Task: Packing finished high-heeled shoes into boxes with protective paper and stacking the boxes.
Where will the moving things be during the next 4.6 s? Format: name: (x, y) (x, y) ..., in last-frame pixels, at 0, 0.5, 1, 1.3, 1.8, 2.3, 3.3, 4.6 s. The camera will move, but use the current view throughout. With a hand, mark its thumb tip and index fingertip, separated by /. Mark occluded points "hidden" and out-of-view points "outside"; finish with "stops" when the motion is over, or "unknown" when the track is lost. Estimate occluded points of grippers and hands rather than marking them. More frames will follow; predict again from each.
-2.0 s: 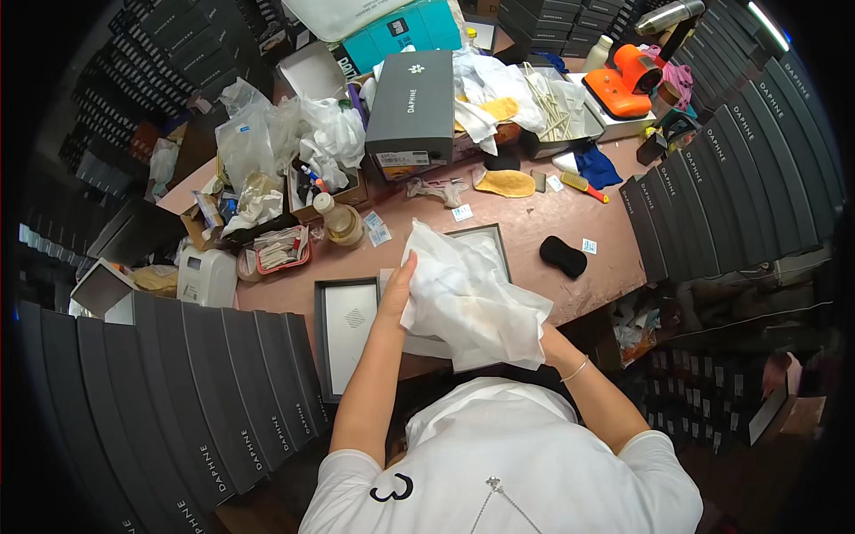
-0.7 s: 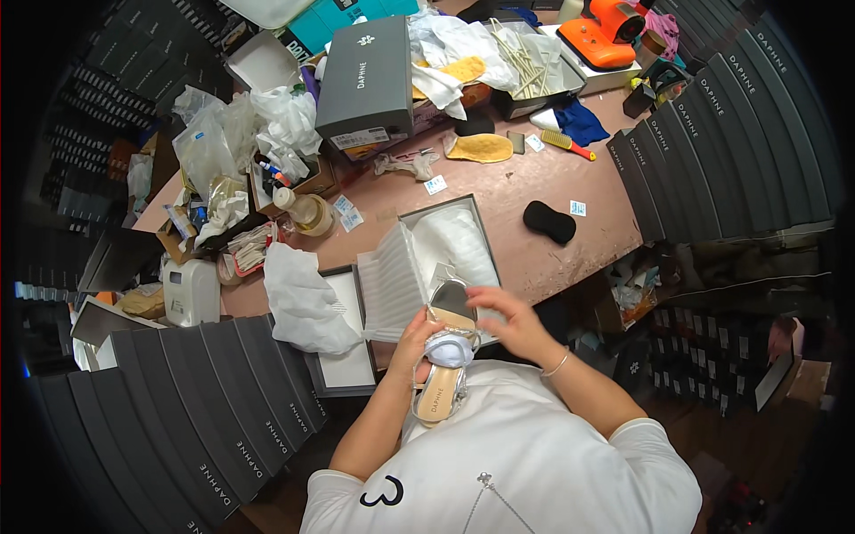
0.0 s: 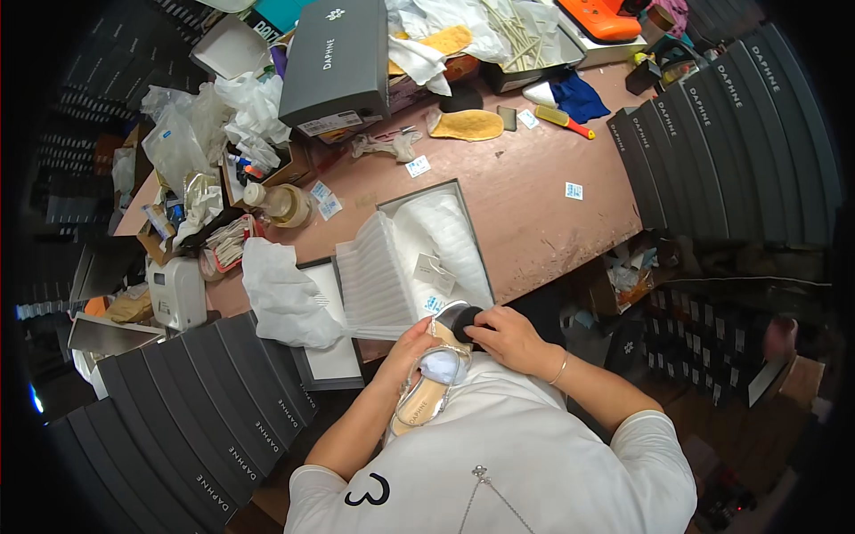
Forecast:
silver high-heeled sandal: (436, 371) (439, 379) (442, 367) (429, 340) (422, 350) (414, 342) (400, 315) (351, 342)
black polishing sponge: (468, 323) (445, 310) (457, 310) (501, 201) stops
white ribbed foam sheet: (379, 278) (379, 278) (379, 278) (379, 278) (379, 278) (379, 278) (379, 278) (428, 263)
left hand: (437, 340)/(444, 320) (442, 349)/(450, 327) (445, 336)/(453, 316) (421, 305)/(428, 287) (404, 335)/(404, 295) (383, 325)/(399, 298) (380, 313)/(416, 309) (301, 314)/(358, 295)
right hand: (478, 339)/(468, 327) (455, 329)/(451, 320) (470, 319)/(464, 309) (474, 263)/(475, 223) (436, 353)/(429, 308) (410, 311)/(404, 276) (422, 377)/(417, 361) (490, 259)/(484, 249)

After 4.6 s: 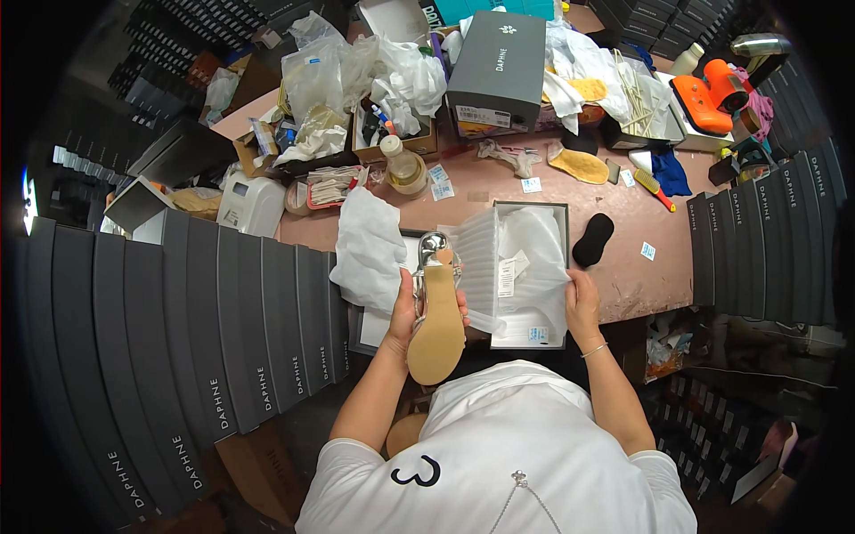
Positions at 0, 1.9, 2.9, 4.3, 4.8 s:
silver high-heeled sandal: (436, 310) (397, 292) stops
silver high-heeled sandal: hidden (499, 249) (539, 274) (500, 362) (501, 347)
white shoe dust bag: hidden (480, 291) (576, 239) stops
white ribbed foam sheet: (514, 271) (591, 265) (591, 265) (597, 270) (520, 247)
left hand: (399, 267)/(458, 270) (468, 301)/(475, 279) (450, 235)/(532, 249) (512, 329)/(531, 304) (503, 309)/(511, 292)
right hand: (570, 283)/(568, 273) (559, 286)/(562, 264) (617, 244)/(601, 252) (640, 272)/(635, 261) (540, 280)/(543, 264)

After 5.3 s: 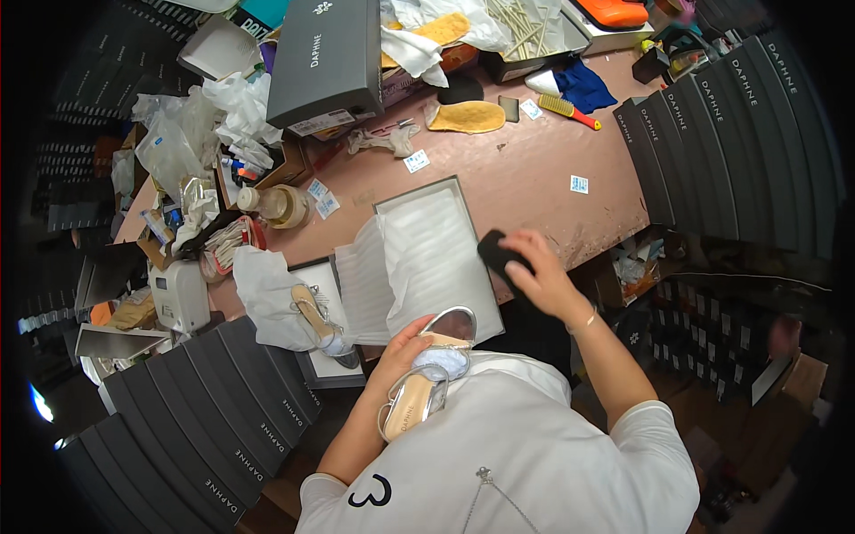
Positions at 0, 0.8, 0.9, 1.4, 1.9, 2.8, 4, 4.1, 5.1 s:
silver high-heeled sandal: (427, 374) (437, 394) (438, 395) (435, 364) (417, 342) (387, 346) (383, 341) (389, 337) (395, 305)
black polishing sponge: (505, 260) (493, 361) (476, 350) (517, 236) (523, 212) stops
left hand: (430, 339)/(439, 320) (452, 369)/(465, 347) (453, 368)/(466, 346) (439, 335)/(450, 312) (383, 303)/(399, 286) (374, 348)/(388, 331) (360, 349)/(364, 303) (372, 344)/(374, 304) (348, 360)/(311, 328)
right hand: (514, 267)/(505, 242) (497, 373)/(488, 364) (490, 365)/(482, 356) (517, 239)/(514, 227) (435, 332)/(419, 295) (402, 331)/(388, 291) (406, 376)/(405, 368) (412, 371)/(410, 362) (447, 314)/(446, 308)

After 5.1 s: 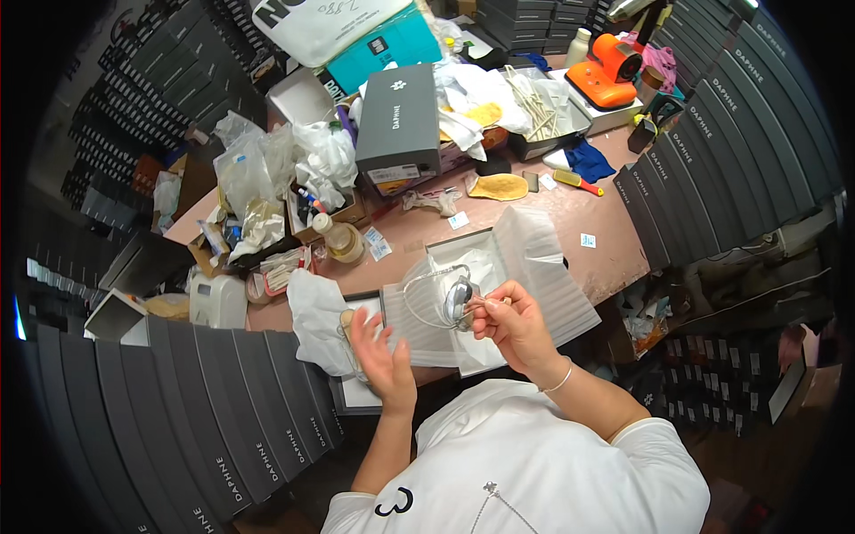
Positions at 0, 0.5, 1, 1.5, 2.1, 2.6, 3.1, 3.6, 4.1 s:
silver high-heeled sandal: (452, 298) (436, 307) (464, 319) (436, 352) (437, 349) (444, 323) (423, 345) (422, 381) (474, 321)
black polishing sponge: (541, 246) (541, 246) (537, 217) (474, 258) (494, 242) (548, 219) hidden hidden hidden
left hand: (404, 352)/(376, 321) (431, 319)/(427, 304) (467, 303)/(457, 289) (444, 347)/(439, 325) (414, 314)/(420, 309) (432, 302)/(440, 294) (387, 375)/(388, 354) (398, 378)/(406, 360) (451, 334)/(440, 307)
right hand: (492, 304)/(490, 301) (537, 262)/(536, 246) (539, 241)/(539, 217) (481, 293)/(459, 278) (505, 260)/(498, 236) (510, 262)/(501, 234) (468, 339)/(455, 327) (476, 408)/(464, 378) (499, 369)/(480, 318)

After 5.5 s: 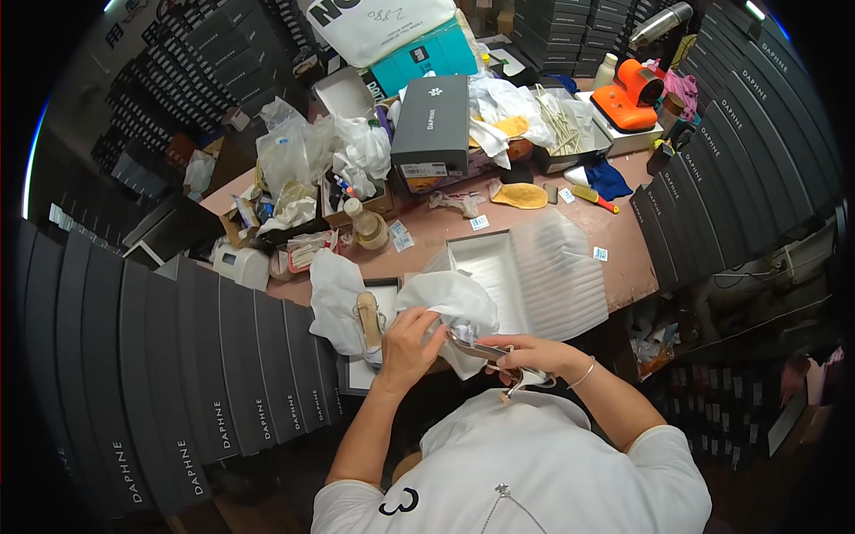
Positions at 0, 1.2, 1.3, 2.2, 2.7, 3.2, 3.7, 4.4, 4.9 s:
silver high-heeled sandal: (370, 327) (370, 327) (370, 327) (370, 327) (370, 324) (406, 378) (489, 294) (509, 287) (482, 341)
white shoe dust bag: (335, 300) (335, 300) (335, 300) (335, 300) (335, 300) (335, 300) (348, 320) (422, 288) (429, 279)
white shoe dust bag: (448, 303) (410, 296) (482, 302) hidden hidden hidden hidden hidden hidden
white ribbed foam sheet: (550, 278) (550, 278) (550, 278) (524, 295) (532, 293) stops
left hand: (432, 334)/(437, 316) (433, 339)/(415, 320) (486, 362)/(472, 342) (492, 329)/(490, 299) (389, 330)/(356, 322) (419, 378)/(425, 365) (327, 285)/(318, 280) (416, 307)/(398, 285) (415, 287)/(408, 276)
right hand: (497, 361)/(475, 342) (503, 313)/(475, 307) (509, 299)/(497, 284) (519, 310)/(514, 297) (485, 341)/(497, 316) (445, 358)/(414, 309) (523, 307)/(485, 308) (530, 287)/(494, 289) (522, 353)/(480, 338)

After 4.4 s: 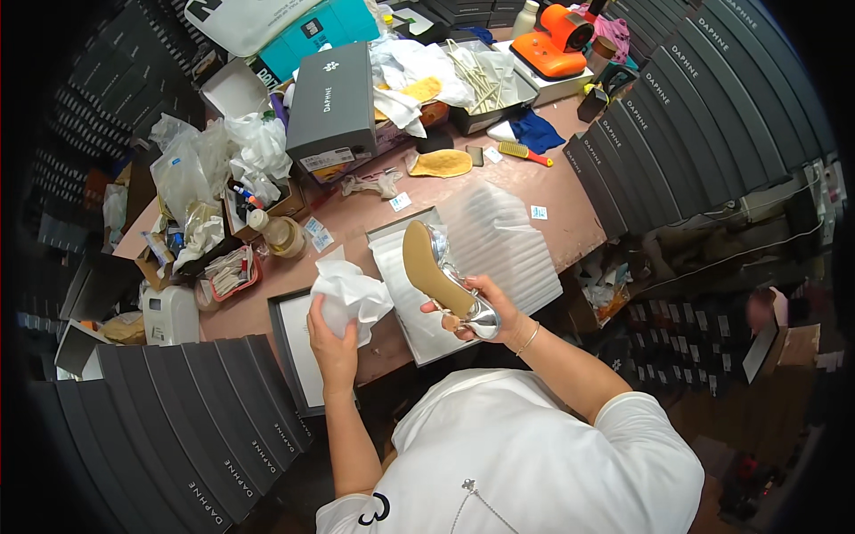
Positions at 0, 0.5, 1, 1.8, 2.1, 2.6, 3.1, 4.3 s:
silver high-heeled sandal: (446, 282) (427, 357) (389, 348) (388, 370) (372, 362) (377, 359) hidden hidden
white shoe dust bag: (350, 294) (350, 289) (328, 342) (324, 341) (309, 308) (309, 320) (359, 338) (416, 273)
left hand: (349, 317)/(324, 298) (342, 297)/(332, 286) (327, 356)/(321, 343) (346, 356)/(339, 349) (337, 367)/(333, 360) (379, 381)/(372, 382) (456, 401)/(447, 388) (450, 292)/(425, 274)
right hand: (470, 274)/(429, 282) (475, 360)/(426, 341) (401, 333)/(379, 330) (402, 337)/(371, 366) (371, 350)/(354, 315) (362, 333)/(353, 333) (353, 324)/(339, 309) (495, 344)/(483, 341)

